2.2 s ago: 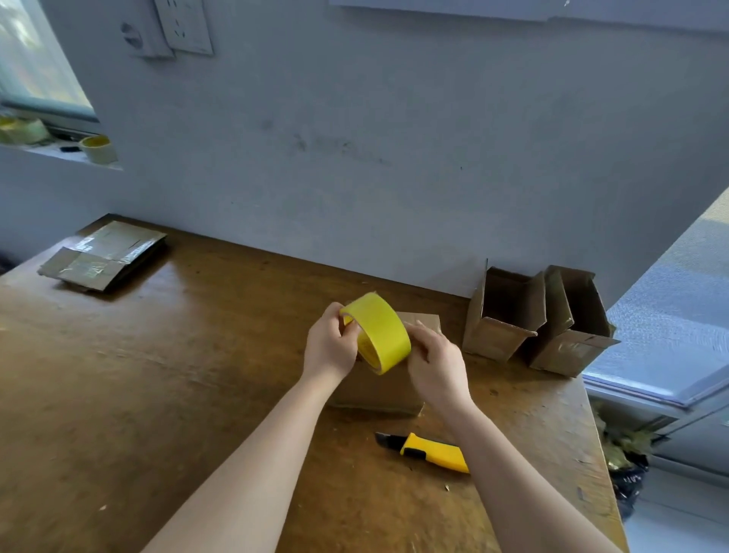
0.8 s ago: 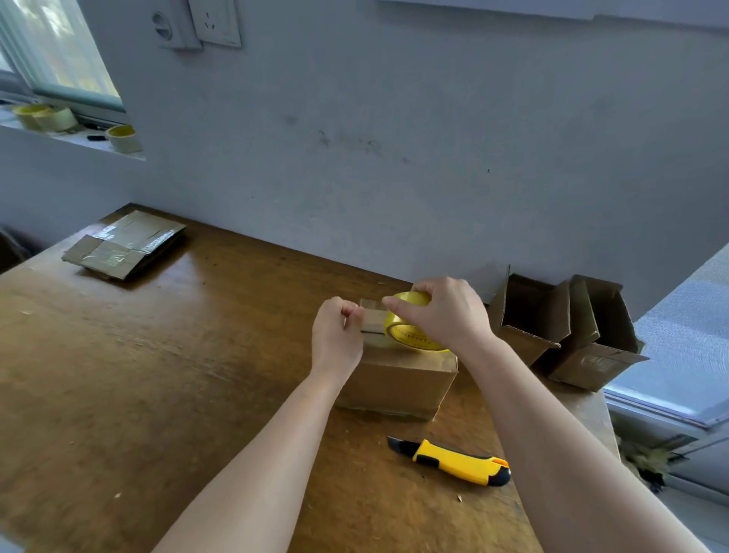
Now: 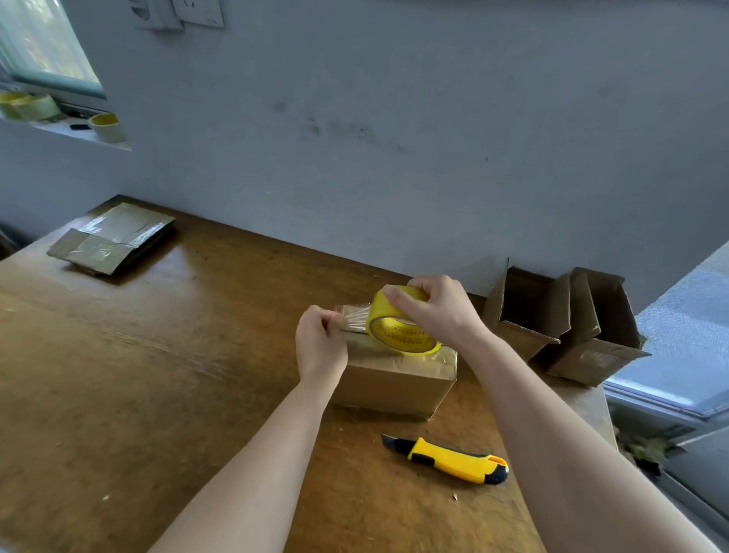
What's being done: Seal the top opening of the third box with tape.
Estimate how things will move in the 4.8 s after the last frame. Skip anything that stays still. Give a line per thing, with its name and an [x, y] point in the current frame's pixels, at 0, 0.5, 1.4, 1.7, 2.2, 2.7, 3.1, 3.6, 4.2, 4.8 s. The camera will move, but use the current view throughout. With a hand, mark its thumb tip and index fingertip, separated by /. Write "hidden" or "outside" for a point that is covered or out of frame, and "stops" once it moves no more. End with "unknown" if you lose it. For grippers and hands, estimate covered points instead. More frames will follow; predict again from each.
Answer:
yellow tape roll: [403, 322] [385, 323] [378, 324] [378, 322] [383, 323] [429, 329] [458, 338] [489, 346] [490, 371] [483, 392]
left hand: [330, 318]/[340, 323] [314, 319]/[319, 322] [319, 336]/[312, 330] [328, 317]/[340, 328] [340, 310]/[353, 304] [341, 308]/[349, 303] [342, 308]/[350, 302] [342, 308]/[351, 302] [341, 308]/[350, 304] [356, 307]/[338, 291]
right hand: [385, 287]/[410, 314] [361, 297]/[375, 300] [351, 304]/[367, 304] [354, 301]/[372, 307] [352, 298]/[372, 309] [398, 294]/[430, 318] [418, 299]/[451, 318] [447, 305]/[485, 325] [447, 325]/[488, 353] [442, 334]/[477, 367]

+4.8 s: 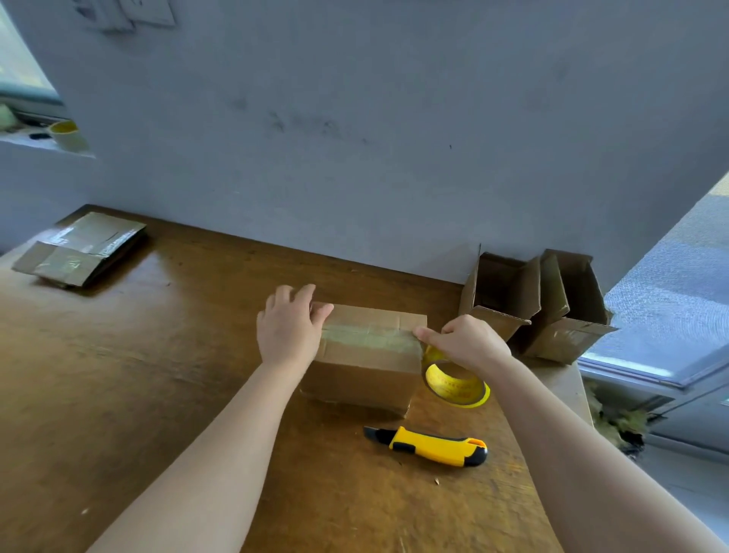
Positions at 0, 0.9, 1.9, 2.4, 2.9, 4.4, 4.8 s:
yellow tape roll: [456, 377] [338, 401] [328, 410] [328, 423] [328, 423] [310, 427] [310, 424]
yellow and black utility knife: [429, 446] [429, 446] [429, 446] [429, 446] [429, 446] [377, 381] [370, 369]
brown cardboard box: [363, 357] [289, 339] [288, 336] [292, 332] stops
left hand: [327, 302]/[310, 287] [317, 315]/[289, 281] [319, 353]/[304, 296] [314, 352]/[314, 303] [305, 389]/[302, 391] stops
right hand: [413, 323]/[449, 354] [331, 365]/[336, 391] [308, 405]/[318, 406] [301, 399]/[317, 401] [309, 418]/[318, 401] [337, 375]/[353, 373] [341, 364]/[349, 362]

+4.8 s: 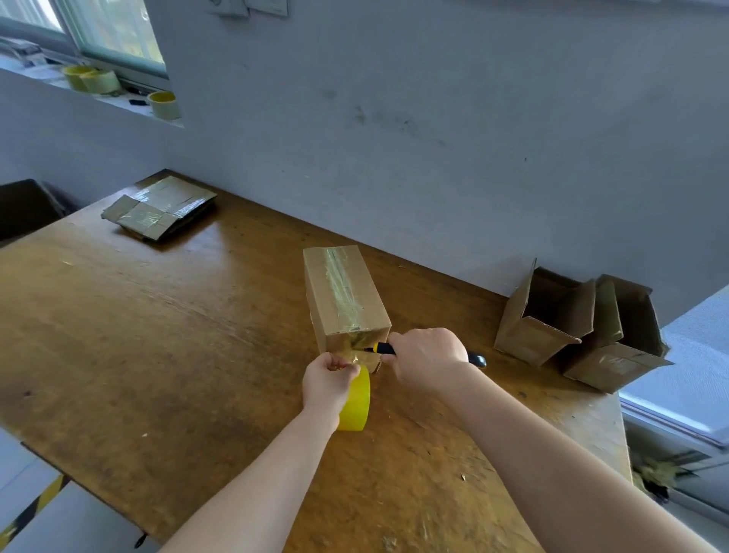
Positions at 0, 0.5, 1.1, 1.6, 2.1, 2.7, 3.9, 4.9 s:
yellow tape roll: [353, 398] [341, 406] [320, 400] [321, 413] [323, 419] stops
yellow and black utility knife: [424, 355] [444, 429] [429, 434] stops
brown cardboard box: [346, 308] [346, 308] [346, 308] [341, 306] [341, 306] [345, 307] [395, 311] [471, 295]
left hand: [356, 363]/[352, 365] [354, 372]/[348, 376] [352, 404]/[350, 399] [339, 439]/[358, 419] [350, 347]/[328, 287] [343, 352]/[336, 295] [341, 326]/[323, 317] [450, 272]/[443, 265]
right hand: [392, 347]/[399, 347] [409, 424]/[418, 408] [364, 340]/[394, 310] [350, 338]/[355, 297] [355, 339]/[367, 293] [355, 349]/[370, 304] [367, 317]/[379, 318] [510, 289]/[513, 283]

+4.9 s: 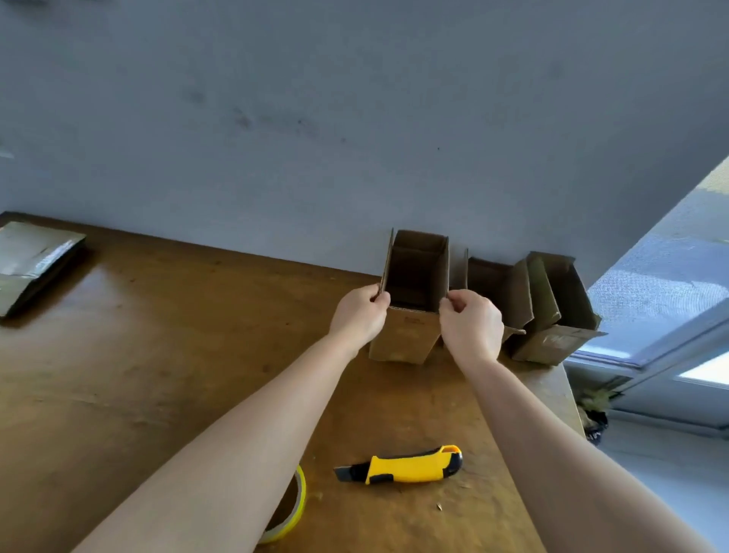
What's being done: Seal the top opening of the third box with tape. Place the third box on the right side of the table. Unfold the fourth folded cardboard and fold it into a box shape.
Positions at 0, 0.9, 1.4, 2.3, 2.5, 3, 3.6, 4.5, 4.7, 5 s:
small foldable cardboard box with old tape: [29, 262] [29, 262] [29, 262] [29, 262] [29, 262] [29, 262] [16, 272] [90, 335] [134, 351] [208, 352]
left hand: [384, 289]/[375, 279] [314, 321]/[300, 284] [22, 458]/[10, 433] outside outside outside outside outside [18, 412]/[4, 405] [98, 409]/[82, 401]
right hand: [449, 296]/[450, 287] [419, 310]/[429, 281] [204, 392]/[212, 340] outside outside outside/[8, 300] [3, 288]/[31, 279] [101, 394]/[143, 363] [141, 419]/[183, 391] [217, 426]/[259, 405]

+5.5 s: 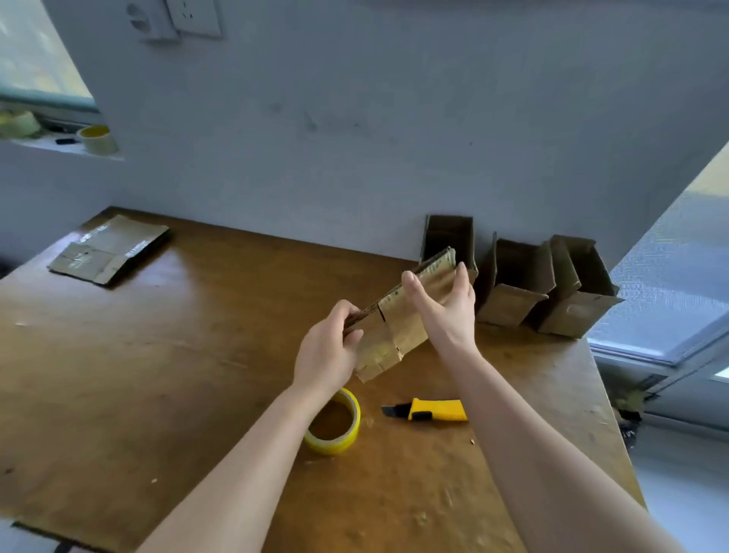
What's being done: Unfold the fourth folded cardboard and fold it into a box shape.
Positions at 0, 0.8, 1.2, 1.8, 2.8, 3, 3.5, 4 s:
small foldable cardboard box with old tape: [401, 316] [405, 335] [388, 325] [374, 325] [388, 321] [390, 320] [388, 323] [385, 326]
left hand: [358, 327]/[360, 320] [362, 304]/[363, 299] [361, 303]/[352, 297] [357, 304]/[344, 291] [364, 290]/[349, 294] [385, 304]/[365, 304] [360, 316]/[353, 264] [357, 314]/[356, 300]
right hand: [406, 274]/[461, 260] [428, 319]/[448, 309] [427, 332]/[432, 325] [397, 332]/[390, 316] [409, 301]/[420, 301] [407, 303]/[411, 298] [412, 319]/[406, 298] [406, 330]/[395, 312]

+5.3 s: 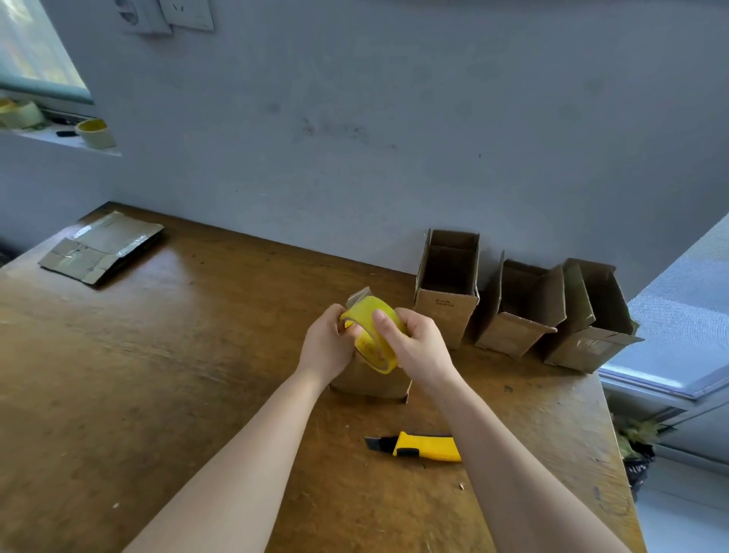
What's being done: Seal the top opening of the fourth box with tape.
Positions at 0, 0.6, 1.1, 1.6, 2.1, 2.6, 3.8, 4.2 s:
yellow tape roll: [374, 334] [378, 329] [401, 330] [380, 329] [376, 325] [377, 327] [414, 338] [443, 357]
small foldable cardboard box with old tape: [372, 371] [372, 371] [372, 371] [372, 371] [372, 371] [373, 363] [380, 369] [402, 380]
left hand: [358, 322]/[359, 323] [347, 301]/[350, 318] [328, 309]/[336, 317] [317, 324]/[322, 329] [326, 328]/[327, 335] [323, 327]/[320, 317] [341, 329]/[354, 332] [366, 345]/[378, 347]
right hand: [373, 311]/[374, 330] [367, 305]/[378, 326] [373, 301]/[389, 302] [347, 311]/[372, 317] [345, 308]/[367, 319] [347, 309]/[370, 319] [388, 320]/[406, 333] [413, 339]/[427, 349]

